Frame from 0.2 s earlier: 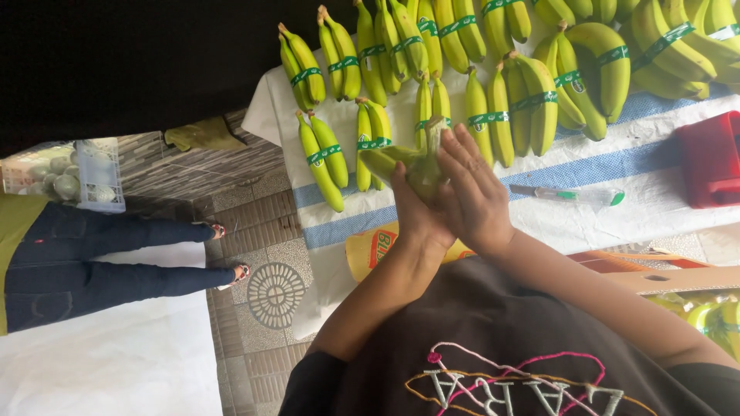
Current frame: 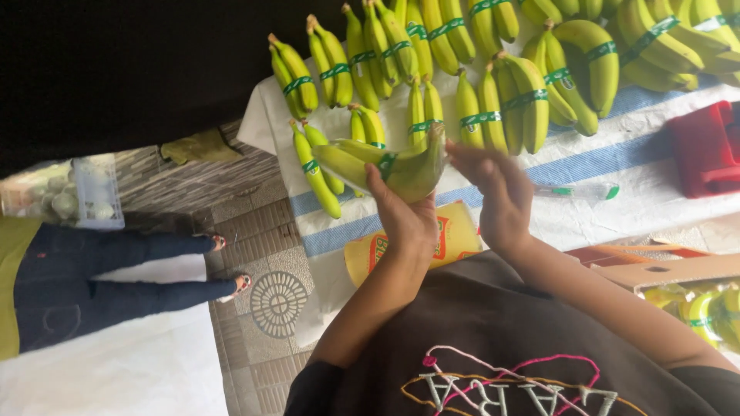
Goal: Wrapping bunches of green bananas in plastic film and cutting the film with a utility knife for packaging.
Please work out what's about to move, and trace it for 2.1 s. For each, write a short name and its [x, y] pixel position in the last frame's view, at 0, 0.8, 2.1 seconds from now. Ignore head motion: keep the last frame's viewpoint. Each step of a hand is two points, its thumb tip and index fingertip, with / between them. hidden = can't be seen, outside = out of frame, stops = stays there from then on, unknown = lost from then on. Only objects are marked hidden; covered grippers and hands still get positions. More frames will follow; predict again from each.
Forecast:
film-wrapped bunch of green bananas: [391, 169] [532, 187] [702, 310]
left hand: [362, 157]/[381, 153] [523, 206]/[540, 186] [413, 251]/[394, 231]
right hand: [489, 160]/[459, 146] [584, 188]/[581, 167] [688, 343]/[704, 330]

